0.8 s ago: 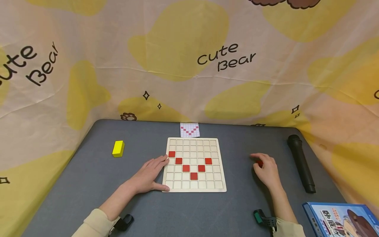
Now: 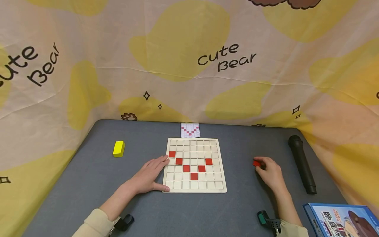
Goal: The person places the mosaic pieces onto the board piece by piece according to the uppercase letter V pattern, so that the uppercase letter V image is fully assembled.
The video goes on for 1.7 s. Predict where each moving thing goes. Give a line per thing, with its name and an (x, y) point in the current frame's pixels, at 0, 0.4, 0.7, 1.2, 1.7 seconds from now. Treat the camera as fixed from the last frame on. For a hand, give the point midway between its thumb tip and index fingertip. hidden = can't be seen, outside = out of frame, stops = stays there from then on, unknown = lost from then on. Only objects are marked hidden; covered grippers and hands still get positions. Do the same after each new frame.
red square mosaic tile: (257, 163) (254, 163) (254, 163) (245, 161) (229, 158)
right hand: (254, 163) (253, 163) (253, 165) (244, 161) (227, 159)

